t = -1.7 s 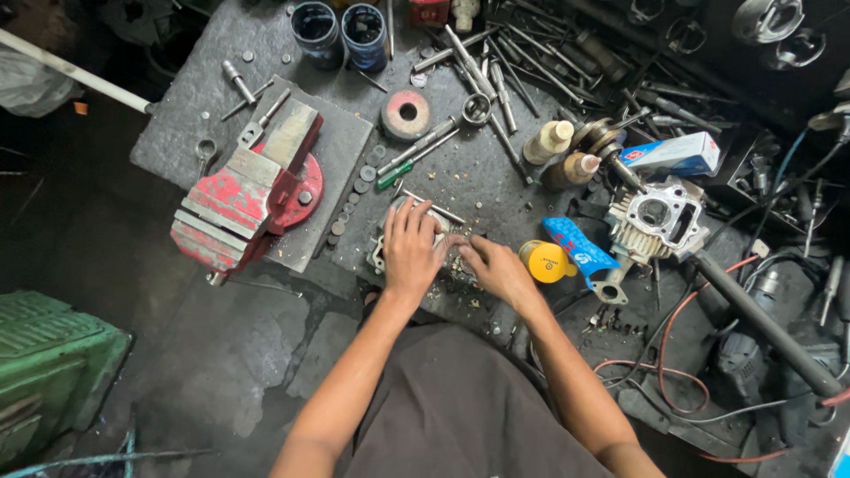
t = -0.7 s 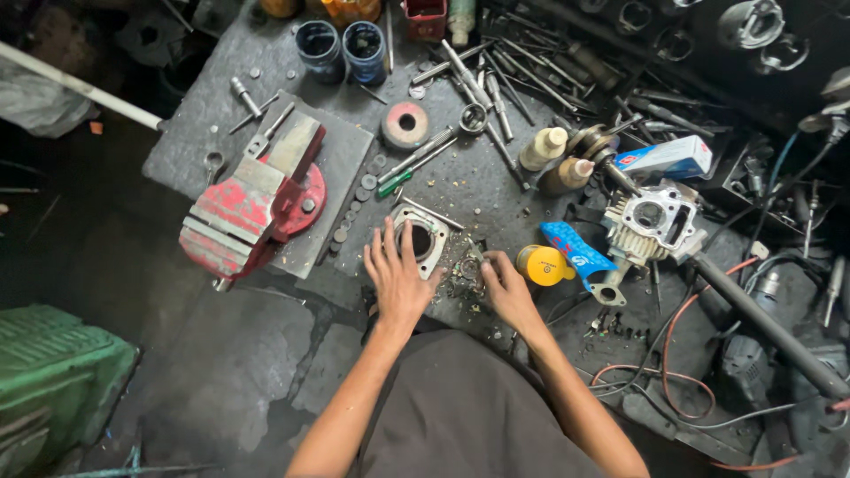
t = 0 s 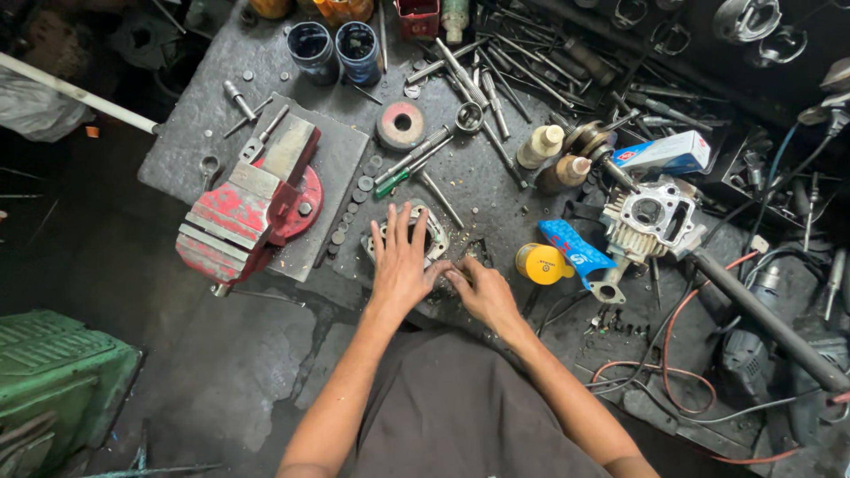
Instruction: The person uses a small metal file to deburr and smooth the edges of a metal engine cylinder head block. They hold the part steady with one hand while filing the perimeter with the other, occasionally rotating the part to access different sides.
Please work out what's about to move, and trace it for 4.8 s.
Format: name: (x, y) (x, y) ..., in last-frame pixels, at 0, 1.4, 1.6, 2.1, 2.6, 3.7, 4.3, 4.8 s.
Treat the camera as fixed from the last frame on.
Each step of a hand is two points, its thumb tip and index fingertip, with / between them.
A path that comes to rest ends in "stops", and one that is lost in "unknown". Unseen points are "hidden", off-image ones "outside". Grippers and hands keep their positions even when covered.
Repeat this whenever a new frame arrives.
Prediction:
left hand: (449, 264)/(423, 209) (448, 241)/(427, 220) (448, 240)/(426, 222) (447, 237)/(424, 221) (444, 240)/(422, 219) (446, 251)/(425, 220) (442, 247)/(422, 217) (445, 255)/(420, 219)
right hand: (448, 275)/(457, 270) (451, 250)/(458, 246) (449, 249)/(456, 245) (450, 247)/(457, 242) (446, 246)/(456, 244) (445, 254)/(450, 249) (446, 256)/(457, 255) (444, 263)/(453, 260)

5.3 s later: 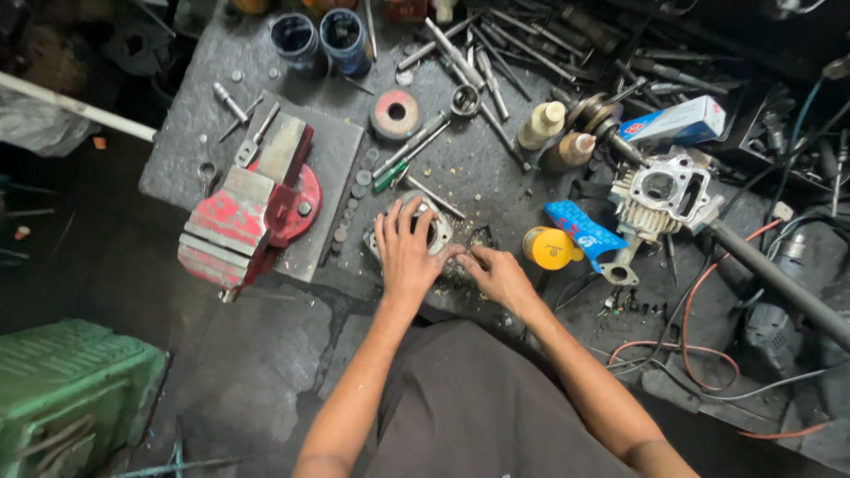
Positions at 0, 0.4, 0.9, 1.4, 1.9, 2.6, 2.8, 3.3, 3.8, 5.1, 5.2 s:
small flat metal file: hidden hidden hidden hidden hidden hidden hidden hidden (501, 261) (457, 269) (457, 262)
left hand: (462, 247)/(434, 210) (459, 241)/(431, 211) (459, 247)/(432, 216) (460, 248)/(431, 213) (456, 246)/(430, 218) (458, 247)/(428, 224) (459, 243)/(427, 221) (461, 239)/(424, 209) (428, 277)/(411, 214) (457, 268)/(436, 215) (453, 258)/(433, 214)
right hand: (461, 252)/(469, 252) (459, 253)/(465, 252) (462, 257)/(470, 261) (460, 258)/(466, 260) (459, 255)/(473, 260) (458, 251)/(470, 257) (459, 248)/(470, 249) (458, 248)/(473, 252) (506, 268)/(500, 270) (456, 273)/(463, 267) (457, 272)/(465, 266)

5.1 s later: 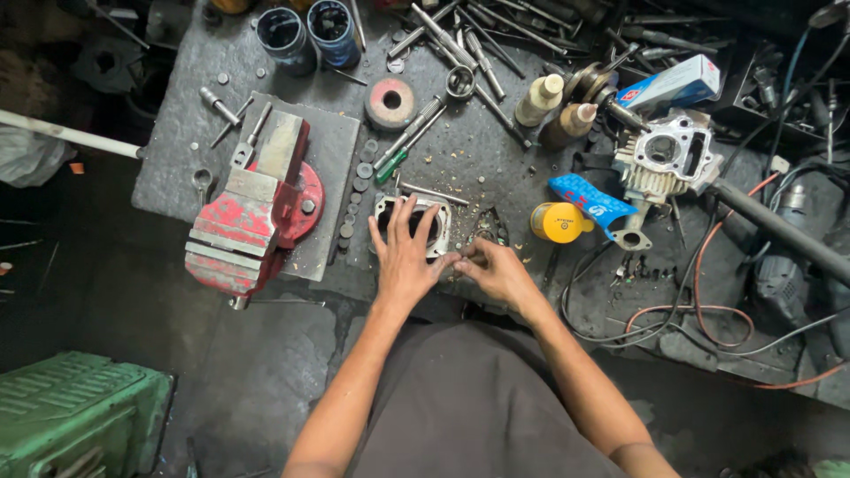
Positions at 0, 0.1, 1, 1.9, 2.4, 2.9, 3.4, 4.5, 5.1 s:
small flat metal file: (461, 258) (460, 251) (464, 255) (463, 234) (461, 237) (463, 234) (465, 234) (467, 254) (465, 250)
left hand: (461, 257)/(436, 205) (456, 248)/(433, 204) (460, 256)/(438, 206) (456, 236)/(431, 207) (457, 238)/(434, 208) (459, 234)/(430, 209) (460, 235)/(430, 209) (425, 273)/(415, 221) (424, 271)/(415, 207)
right hand: (460, 261)/(467, 255) (461, 261)/(469, 254) (459, 262)/(467, 258) (462, 249)/(471, 244) (460, 247)/(471, 241) (460, 245)/(471, 240) (463, 244)/(472, 241) (473, 266)/(480, 257) (462, 247)/(471, 238)

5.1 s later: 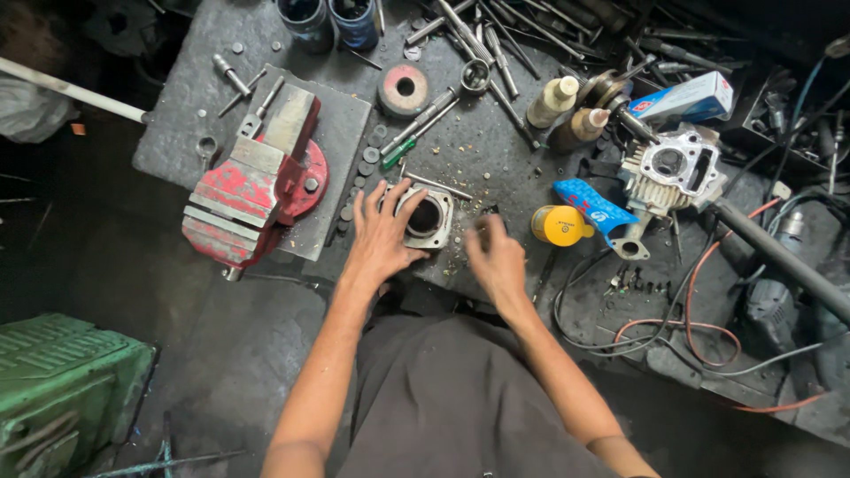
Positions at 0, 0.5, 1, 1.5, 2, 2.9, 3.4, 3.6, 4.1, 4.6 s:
small flat metal file: (466, 240) (465, 236) (502, 227) (456, 241) (467, 242) (462, 248) (464, 240) (466, 235) (464, 230) (461, 227)
left hand: (423, 258)/(420, 193) (443, 258)/(434, 190) (445, 242)/(418, 184) (428, 242)/(409, 183) (449, 248)/(427, 192) (468, 253)/(443, 195) (467, 242)/(444, 198) (463, 233)/(443, 198) stops
right hand: (463, 237)/(472, 229) (473, 248)/(482, 234) (494, 245)/(506, 230) (464, 249)/(471, 241) (476, 248)/(481, 245) (468, 260)/(475, 253) (470, 249)/(477, 243) stops

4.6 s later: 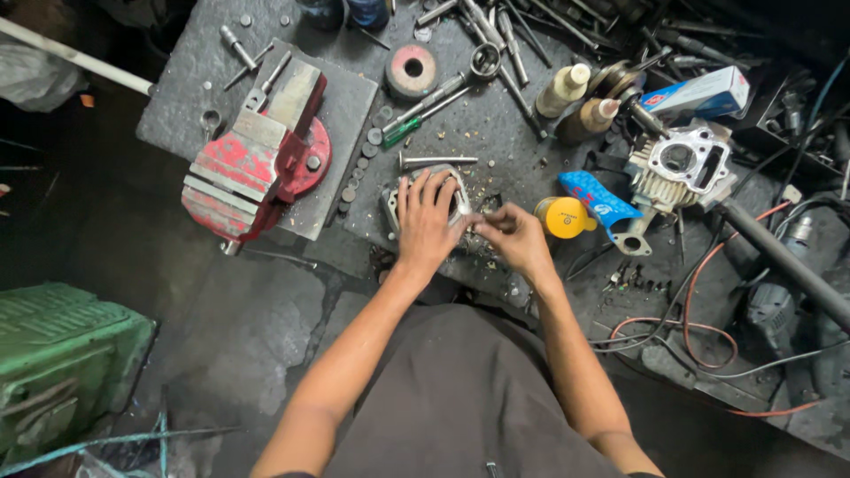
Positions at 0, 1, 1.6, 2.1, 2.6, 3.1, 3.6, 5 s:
small flat metal file: (469, 212) (470, 234) (471, 219) (471, 230) (472, 229) (466, 216) (470, 213) (474, 225)
left hand: (473, 219)/(452, 181) (472, 239)/(458, 185) (475, 224)/(460, 182) (475, 230)/(463, 189) (475, 230)/(462, 191) (477, 221)/(460, 192) (474, 220)/(461, 195) (481, 228)/(466, 192)

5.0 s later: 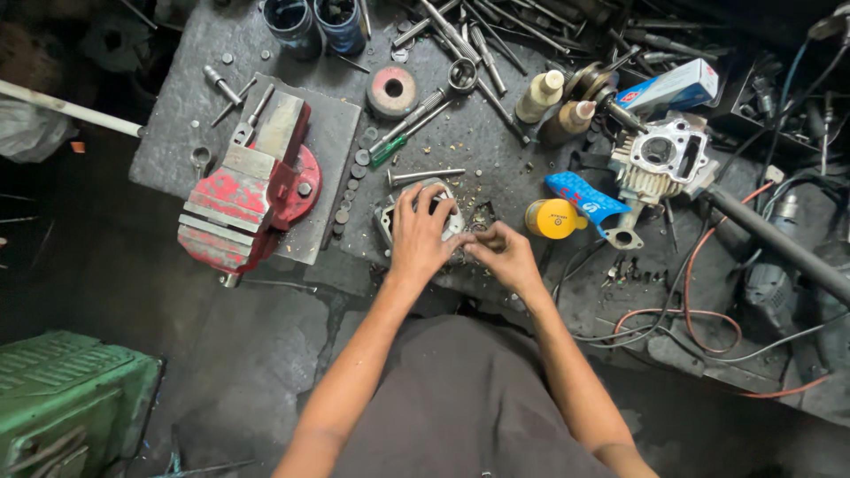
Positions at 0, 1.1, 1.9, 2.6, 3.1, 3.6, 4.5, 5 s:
silver engine cylinder block: (420, 218) (421, 217) (420, 215) (420, 216) (417, 220) (416, 219) (423, 216) (405, 208)
small flat metal file: (465, 235) (471, 229) (458, 244) (464, 241) (466, 232) (458, 224) (479, 209) (450, 241)
left hand: (471, 238)/(453, 204) (466, 230)/(451, 204) (463, 251)/(458, 196) (460, 239)/(457, 211) (473, 236)/(439, 188) (469, 232)/(443, 196) (429, 257)/(416, 193) (445, 243)/(413, 180)
right hand: (470, 245)/(478, 242) (471, 245)/(482, 242) (457, 257)/(471, 253) (458, 253)/(473, 245) (467, 244)/(485, 238) (466, 238)/(479, 229) (479, 222)/(490, 219) (447, 250)/(456, 240)

